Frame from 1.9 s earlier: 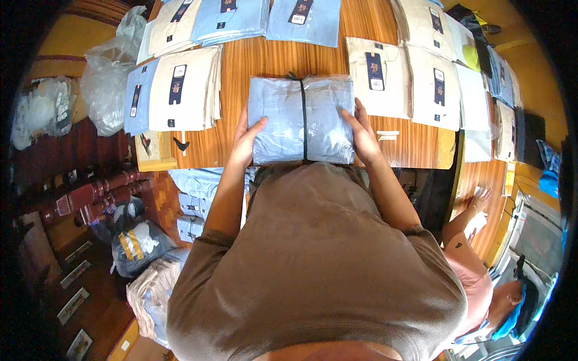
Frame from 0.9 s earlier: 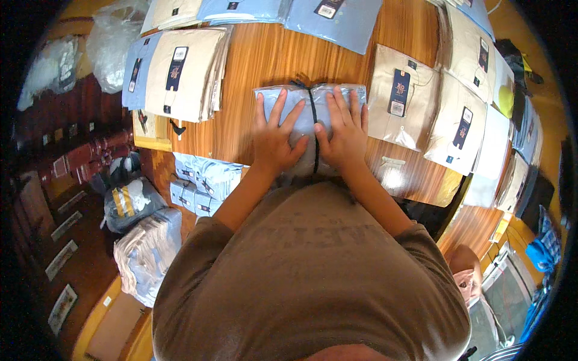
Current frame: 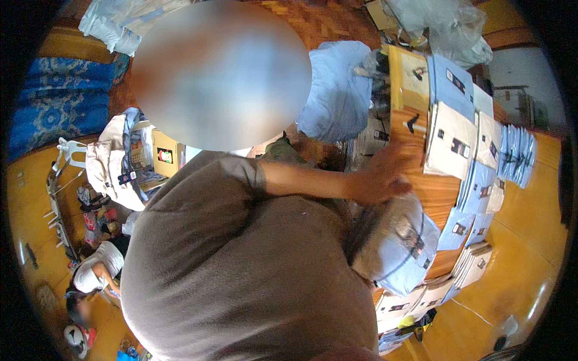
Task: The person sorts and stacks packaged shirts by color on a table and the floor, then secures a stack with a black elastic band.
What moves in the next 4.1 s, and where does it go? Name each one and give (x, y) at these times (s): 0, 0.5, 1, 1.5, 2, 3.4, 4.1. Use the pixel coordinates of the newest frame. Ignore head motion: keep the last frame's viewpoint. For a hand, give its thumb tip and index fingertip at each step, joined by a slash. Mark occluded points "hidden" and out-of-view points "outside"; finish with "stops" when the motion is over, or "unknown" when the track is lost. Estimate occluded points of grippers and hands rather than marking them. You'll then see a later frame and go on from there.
banded bundle of blue shirts: (397, 244) (214, 34) (236, 39) (243, 26) (266, 40) stops
left hand: (405, 201)/(411, 165) (276, 107)/(288, 110) (247, 83)/(269, 85) (267, 63)/(256, 58) (281, 137)/(269, 135) (249, 62)/(246, 52) (242, 57)/(238, 48)
right hand: (416, 280)/(421, 245) (417, 114)/(362, 116) (300, 98)/(309, 102) (295, 60)/(300, 61) (290, 43)/(300, 48) (284, 50)/(295, 39) (282, 47)/(289, 46)

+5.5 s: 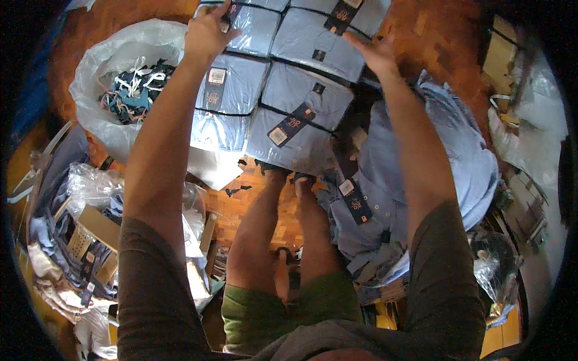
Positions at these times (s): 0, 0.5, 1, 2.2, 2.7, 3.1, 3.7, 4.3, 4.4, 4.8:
banded bundle of blue shirts: (330, 34) hidden hidden hidden hidden (321, 22) (329, 36) (328, 42) stops
banded bundle of cream shirts: hidden hidden hidden outside outside (221, 0) outside (260, 17) (261, 18) (257, 14)
banded bundle of blue shirts: (246, 23) outside outside stops
left hand: (234, 33)/(226, 2) (259, 32)/(250, 14) (260, 297)/(263, 291) unknown
right hand: (343, 37)/(369, 21) (366, 64)/(359, 35) unknown

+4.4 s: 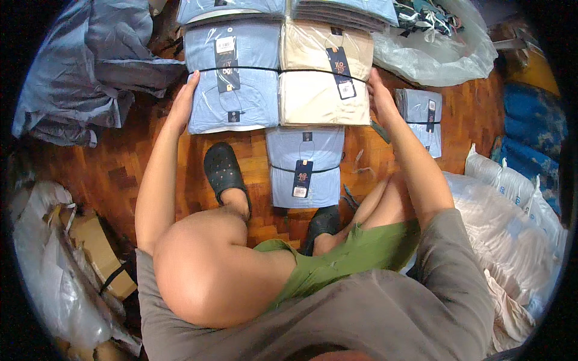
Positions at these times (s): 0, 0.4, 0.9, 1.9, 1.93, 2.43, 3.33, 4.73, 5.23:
banded bundle of blue shirts: (305, 167) (305, 167) (273, 175) (227, 76) (232, 71) (243, 69) (257, 68) (248, 70) (247, 71)
banded bundle of blue shirts: (421, 122) (421, 122) (421, 122) (421, 122) (421, 122) (419, 126) (408, 123) (357, 75) (357, 78)
left hand: (196, 70)/(205, 76) (185, 69)/(198, 74) (191, 74)/(205, 75) (203, 143)/(227, 119) (203, 140)/(225, 117) (199, 131)/(221, 115) (211, 129)/(233, 117) (187, 89)/(217, 82) (176, 84)/(203, 73)
right hand: (375, 77)/(360, 83) (323, 158)/(325, 148) (281, 173)/(295, 153) (260, 56)/(268, 55) (261, 56)/(270, 55) (434, 127)/(444, 122) (424, 125)/(424, 125) (394, 68)/(374, 69) (392, 66)/(383, 70)

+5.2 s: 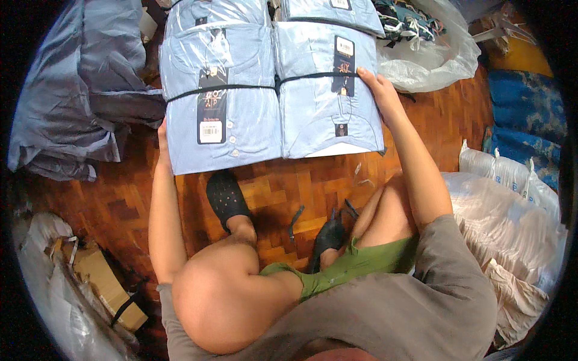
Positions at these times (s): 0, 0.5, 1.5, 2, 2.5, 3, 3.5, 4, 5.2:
left hand: (159, 117)/(185, 105) (152, 115)/(185, 105) (163, 10)/(188, 9) (134, 45)/(163, 30) (177, 203)/(187, 201) (229, 336)/(231, 333) (23, 172)/(44, 176) outside unknown
right hand: (360, 70)/(355, 76) (362, 73)/(368, 71) (353, 94)/(363, 72) (360, 91)/(371, 70) (420, 166)/(419, 155) (425, 325)/(420, 324) (483, 281)/(469, 268) (542, 95)/(534, 89) unknown

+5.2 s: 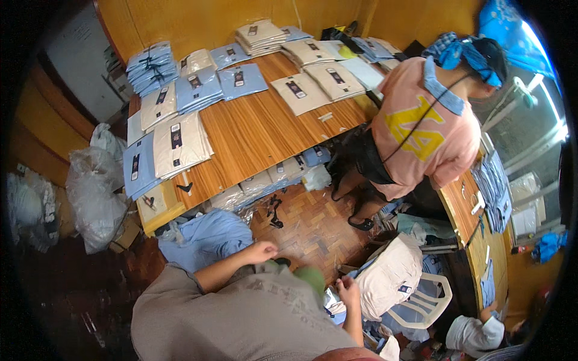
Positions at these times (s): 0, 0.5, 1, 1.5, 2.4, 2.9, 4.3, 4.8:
packaged cream shirt: (300, 93) (300, 93) (300, 93) (300, 93) (295, 95) (286, 79) (304, 87) (304, 87)
left hand: (276, 253)/(277, 250) (297, 82)/(347, 22) (330, 64)/(332, 48) (252, 145)/(241, 134) (264, 111)/(261, 97) (263, 106)/(261, 95) (264, 108)/(256, 95) (263, 105)/(255, 94)
right hand: (339, 280)/(342, 280) (336, 159)/(335, 157) (300, 100)/(296, 100) (278, 72)/(279, 71) (291, 123)/(286, 104) (280, 101)/(279, 86) (271, 51)/(261, 37) (269, 18)/(270, 17)

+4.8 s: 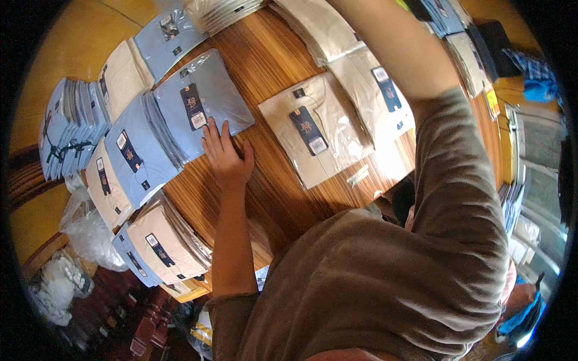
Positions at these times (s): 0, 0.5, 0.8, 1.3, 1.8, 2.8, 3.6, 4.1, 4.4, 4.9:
packaged cream shirt: (221, 7) (269, 242) (272, 218) (272, 211) (263, 253) (109, 278) (107, 174) (105, 180) stops
left hand: (243, 140)/(226, 122) (241, 200)/(260, 181) (267, 226)/(273, 211) (274, 222)/(273, 206) (269, 254)/(258, 238) (140, 276)/(131, 264) (112, 198)/(109, 194) (106, 265)/(100, 256) (152, 312)/(146, 299) (207, 360)/(190, 347)
right hand: outside (330, 230)/(327, 213) (303, 243)/(295, 233) (301, 228)/(293, 212) (290, 223)/(274, 218) (122, 262)/(129, 250) (193, 218)/(190, 210) (265, 71)/(260, 72) outside outside

